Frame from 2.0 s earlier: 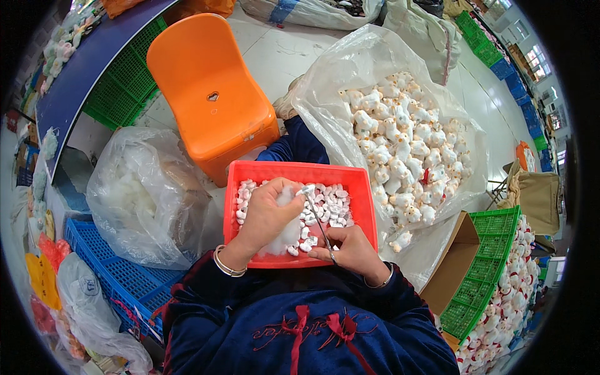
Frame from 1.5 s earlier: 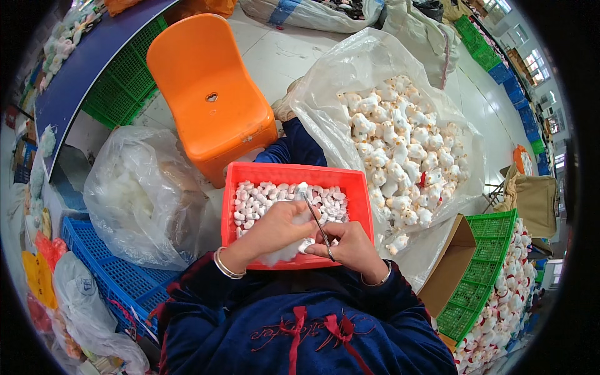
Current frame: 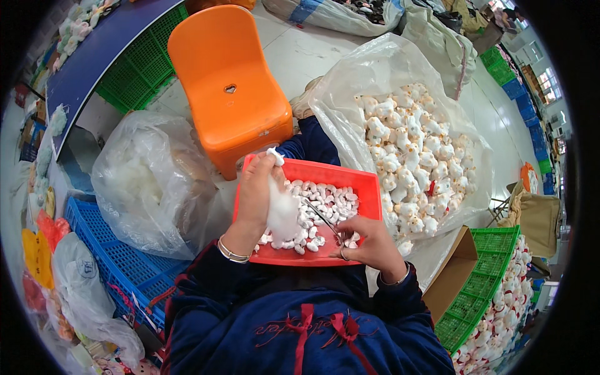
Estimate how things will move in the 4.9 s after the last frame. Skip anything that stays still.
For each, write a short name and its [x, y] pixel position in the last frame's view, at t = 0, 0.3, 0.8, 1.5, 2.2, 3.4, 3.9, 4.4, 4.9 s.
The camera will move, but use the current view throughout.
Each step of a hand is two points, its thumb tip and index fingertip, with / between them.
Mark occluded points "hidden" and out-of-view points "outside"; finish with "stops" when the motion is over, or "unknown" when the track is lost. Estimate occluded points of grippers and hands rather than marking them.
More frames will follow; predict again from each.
metal forceps: [327, 222] [313, 218] [327, 210] [356, 199] [348, 205] [339, 217] [343, 213] [347, 209] [351, 217]
small white fabric toy piece: [276, 157] [285, 158] [279, 148] [298, 165] [311, 176] [297, 185] [304, 190] [312, 194] [318, 196]
wad of white stuffing: [282, 212] [288, 213] [289, 194] [288, 203] [300, 209] [299, 203] [300, 214] [296, 227] [295, 231]
left hand: [272, 158]/[279, 165] [281, 158]/[289, 162] [275, 149]/[279, 152] [299, 167]/[302, 166] [312, 178]/[315, 180] [296, 198]/[298, 197] [301, 203]/[301, 197] [317, 201]/[318, 192] [318, 203]/[320, 200]
right hand: [333, 258]/[336, 233] [322, 244]/[324, 223] [340, 243]/[342, 205] [357, 226]/[360, 206] [352, 228]/[355, 208] [352, 234]/[345, 212] [358, 240]/[361, 220] [363, 238]/[366, 210] [362, 236]/[363, 218]

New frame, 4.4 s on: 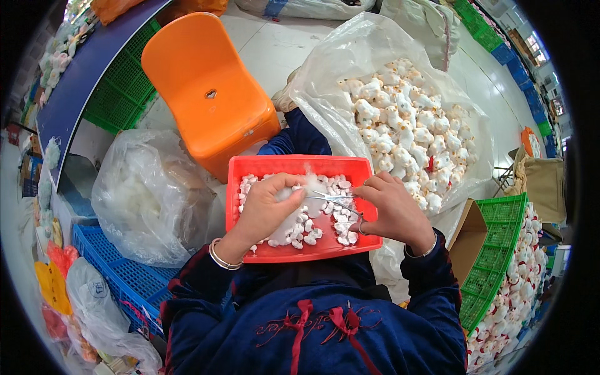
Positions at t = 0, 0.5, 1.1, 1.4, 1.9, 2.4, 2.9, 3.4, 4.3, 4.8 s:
metal forceps: [337, 199] [342, 206] [342, 205] [337, 203] [340, 207] [336, 202] [350, 206] [339, 215] [343, 208] [339, 212]
small white fabric toy piece: [298, 188] [305, 189] [303, 195] [298, 187] [299, 192] [300, 192] [290, 190] [301, 201] [286, 188] [304, 201]
wad of white stuffing: [286, 223] [285, 227] [284, 230] [283, 223] [286, 227] [284, 228] [275, 225] [284, 235] [274, 222] [283, 236]
left hand: [303, 194]/[304, 186] [304, 196]/[308, 193] [307, 199]/[308, 198] [302, 190]/[306, 191] [303, 196]/[305, 192] [299, 199]/[304, 191] [290, 195]/[295, 188] [305, 207]/[309, 202] [291, 195]/[294, 188] [304, 208]/[308, 203]
right hand: [357, 227]/[357, 197] [356, 224]/[355, 206] [362, 225]/[358, 201] [367, 226]/[362, 195] [359, 226]/[356, 202] [364, 226]/[361, 201] [366, 227]/[364, 207] [359, 232]/[351, 214] [368, 231]/[362, 211] [361, 233]/[355, 214]

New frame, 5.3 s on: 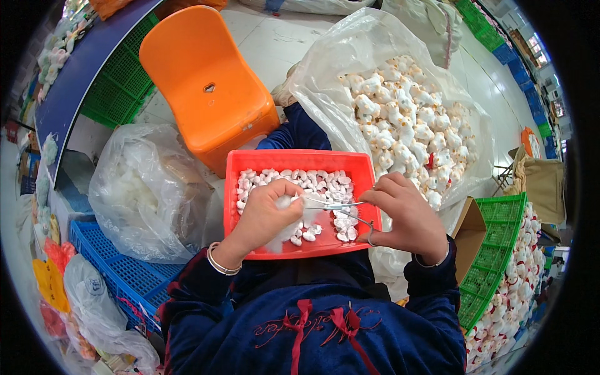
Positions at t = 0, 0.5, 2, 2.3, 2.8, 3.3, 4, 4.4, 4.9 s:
metal forceps: [336, 207] [341, 209] [331, 199] [335, 202] [331, 199] [334, 203] [337, 200] [343, 196] [335, 201]
small white fabric toy piece: [297, 197] [307, 199] [294, 193] [304, 192] [297, 195] [308, 194] [305, 194] [289, 183] [300, 188]
wad of white stuffing: [282, 232] [285, 235] [285, 224] [288, 227] [290, 226] [292, 228] [280, 227] [278, 219] [284, 223]
left hand: [299, 202]/[301, 199] [305, 204]/[309, 199] [294, 191]/[298, 192] [300, 194]/[306, 193] [299, 200]/[305, 193] [301, 197]/[307, 190] [300, 192]/[302, 197] [293, 184]/[293, 192] [297, 187]/[300, 190]
right hand: [366, 233]/[364, 200] [363, 231]/[358, 210] [365, 221]/[359, 190] [361, 226]/[357, 204] [363, 223]/[358, 193] [356, 223]/[352, 202] [362, 219]/[359, 199] [367, 219]/[363, 191] [359, 225]/[359, 207]

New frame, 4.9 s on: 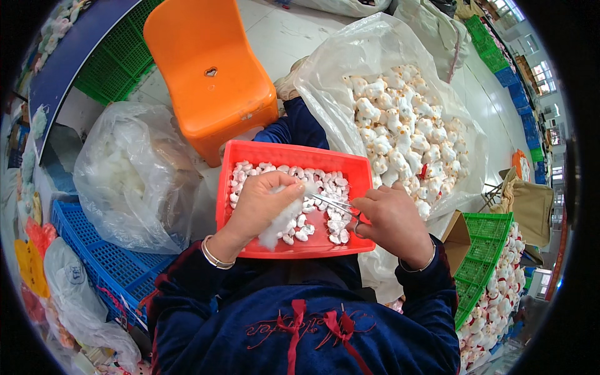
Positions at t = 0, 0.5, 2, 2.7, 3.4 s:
metal forceps: [335, 203] [342, 200] [317, 209] [317, 205] [319, 214]
small white fabric toy piece: [302, 187] [287, 182] [287, 187] [287, 186] [293, 187]
wad of white stuffing: [281, 221] [268, 222] [278, 223] stops
left hand: [298, 185]/[301, 189] [287, 182]/[291, 186] [288, 193]/[288, 186] stops
right hand: [357, 229]/[359, 212] [357, 233]/[358, 201] [324, 248]/[330, 220] [327, 246]/[332, 215] [330, 246]/[327, 220]

